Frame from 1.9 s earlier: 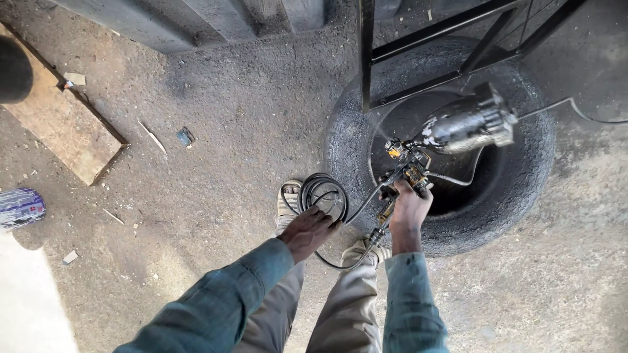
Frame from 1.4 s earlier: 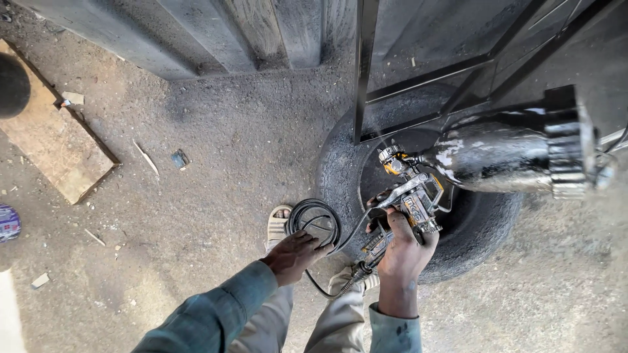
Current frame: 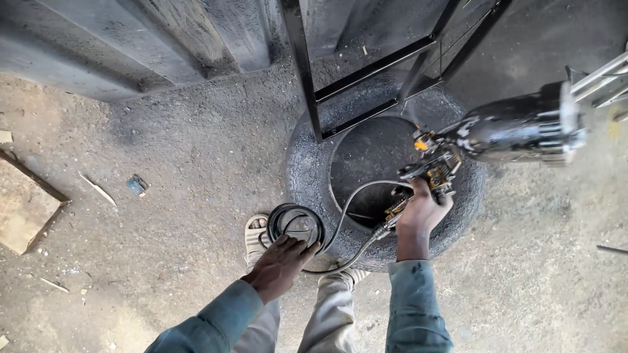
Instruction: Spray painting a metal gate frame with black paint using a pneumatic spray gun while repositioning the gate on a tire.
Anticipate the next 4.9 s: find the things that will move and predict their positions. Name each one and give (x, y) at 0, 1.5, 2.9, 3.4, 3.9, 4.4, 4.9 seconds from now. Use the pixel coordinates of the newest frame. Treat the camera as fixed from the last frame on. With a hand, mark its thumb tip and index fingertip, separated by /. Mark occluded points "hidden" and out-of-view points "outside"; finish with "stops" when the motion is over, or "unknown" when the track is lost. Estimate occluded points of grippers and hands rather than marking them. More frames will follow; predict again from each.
pneumatic spray gun with paint cup: (456, 147) (487, 125) (417, 145) (463, 122) (545, 103) (527, 87) (625, 25)
coiled black air hose: (295, 228) (332, 238) (328, 222) (370, 216) (384, 194) (401, 204) (418, 195)
left hand: (288, 263)/(319, 242) (325, 276)/(357, 249) (327, 256)/(354, 236) (367, 237)/(365, 228) (385, 231)/(411, 202) (402, 244)/(427, 210) (419, 234)/(442, 196)
right hand: (412, 179)/(427, 172) (467, 179)/(470, 160) (400, 184)/(390, 182) (440, 159)/(444, 156) (503, 144)/(514, 145) (507, 142)/(507, 146) (564, 91)/(574, 93)

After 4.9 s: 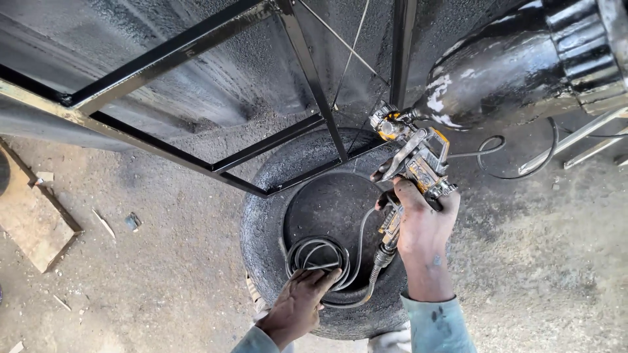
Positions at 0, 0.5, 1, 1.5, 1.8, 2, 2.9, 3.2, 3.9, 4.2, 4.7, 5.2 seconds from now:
pneumatic spray gun with paint cup: (437, 120) (453, 96) (512, 34) (440, 87) (442, 66) (442, 75) (464, 111) (457, 81) outside outside outside hidden
coiled black air hose: (319, 263) (320, 266) (328, 261) (320, 275) (329, 269) (327, 266) (321, 271) (327, 277) (325, 252) (322, 262) (325, 269) (328, 255)
left hand: (317, 306)/(340, 268) (327, 307)/(341, 266) (335, 300)/(347, 255) (325, 319)/(342, 275) (331, 311)/(348, 264) (331, 312)/(347, 265) (325, 316)/(344, 273) (331, 324)/(347, 280) (339, 281)/(344, 252) (340, 295)/(339, 261) (346, 306)/(345, 261) (332, 303)/(351, 249)
right hand: (392, 181)/(397, 185) (405, 163)/(418, 163) (445, 118)/(454, 114) (389, 160)/(381, 155) (391, 140)/(387, 134) (394, 139)/(393, 136) (422, 168)/(423, 159) (412, 148)/(404, 153) (453, 20)/(465, 23) (405, 77)/(399, 59) (433, 11)/outside outside

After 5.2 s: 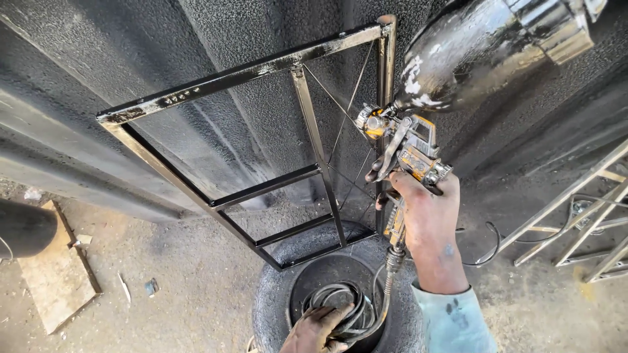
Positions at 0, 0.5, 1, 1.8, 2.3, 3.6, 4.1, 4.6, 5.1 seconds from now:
pneumatic spray gun with paint cup: (414, 110) (432, 148) (438, 163) (457, 104) (413, 148) outside (462, 86) (403, 87) (396, 161)
coiled black air hose: (337, 309) (336, 321) (334, 326) (340, 316) (336, 334) outside (484, 328) (458, 305) (463, 336)
left hand: (338, 345)/(351, 305) outside/(352, 318) outside/(355, 325) (348, 352)/(354, 306) outside/(353, 328) outside (517, 342)/(492, 302) (491, 312)/(460, 280) (493, 348)/(466, 309)
right hand: (388, 175)/(388, 167) (405, 202)/(403, 198) (412, 219)/(428, 223) (417, 157)/(424, 154) (393, 203)/(393, 188) outside (470, 140)/(465, 131) (416, 132)/(419, 121) (411, 193)/(410, 187)

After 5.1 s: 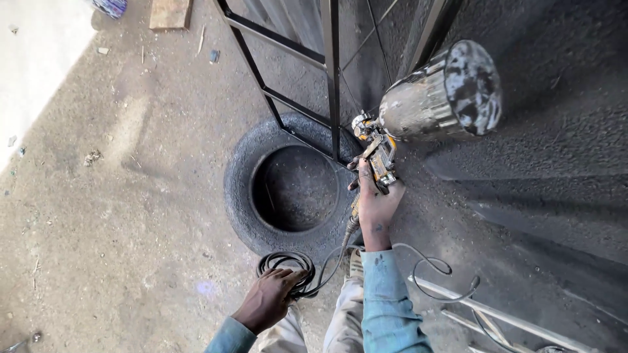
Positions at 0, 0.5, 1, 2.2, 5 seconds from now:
pneumatic spray gun with paint cup: (390, 127) (373, 162) (369, 182) (391, 213) hidden
coiled black air hose: (286, 274) (281, 267) (284, 264) (278, 277) outside
left hand: (294, 298)/(309, 268) (281, 295)/(302, 276) (278, 299)/(304, 279) (272, 310)/(296, 294) (310, 208)/(306, 181)
right hand: (364, 165)/(375, 160) (354, 191)/(364, 190) (351, 202)/(360, 206) (368, 225)/(369, 238) unknown

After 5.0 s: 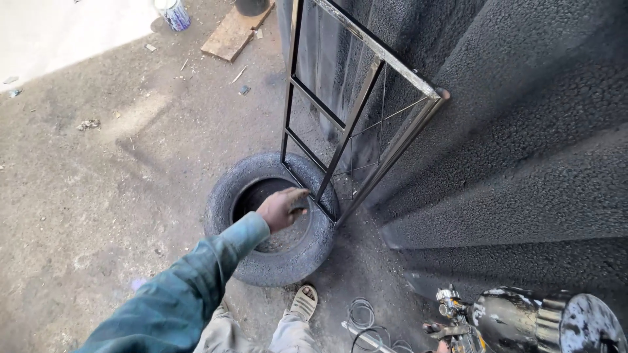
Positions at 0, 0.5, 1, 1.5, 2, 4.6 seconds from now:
pneumatic spray gun with paint cup: hidden hidden (499, 268) (485, 70) (409, 1) hidden
left hand: (306, 212)/(309, 194) (375, 88)/(389, 61) (296, 170)/(302, 143) (161, 193)/(159, 174) (217, 139)/(224, 128) (245, 65)/(252, 48)

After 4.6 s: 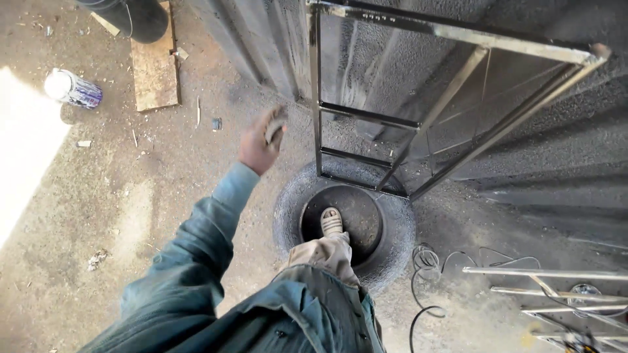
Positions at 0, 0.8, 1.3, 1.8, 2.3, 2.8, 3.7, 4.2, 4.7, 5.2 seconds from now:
pneumatic spray gun with paint cup: hidden (372, 323) (253, 155) (257, 129) (278, 149) (289, 172) (279, 186) (289, 184) (307, 187) (340, 221)
left hand: (285, 128)/(285, 106) (118, 326)/(115, 324) (113, 208)/(113, 204) (106, 191)/(111, 187) (222, 207)/(232, 198) (178, 186)/(187, 181) (205, 222)/(216, 217) (193, 206)/(202, 203) (196, 210)/(205, 205) (207, 232)/(215, 222)

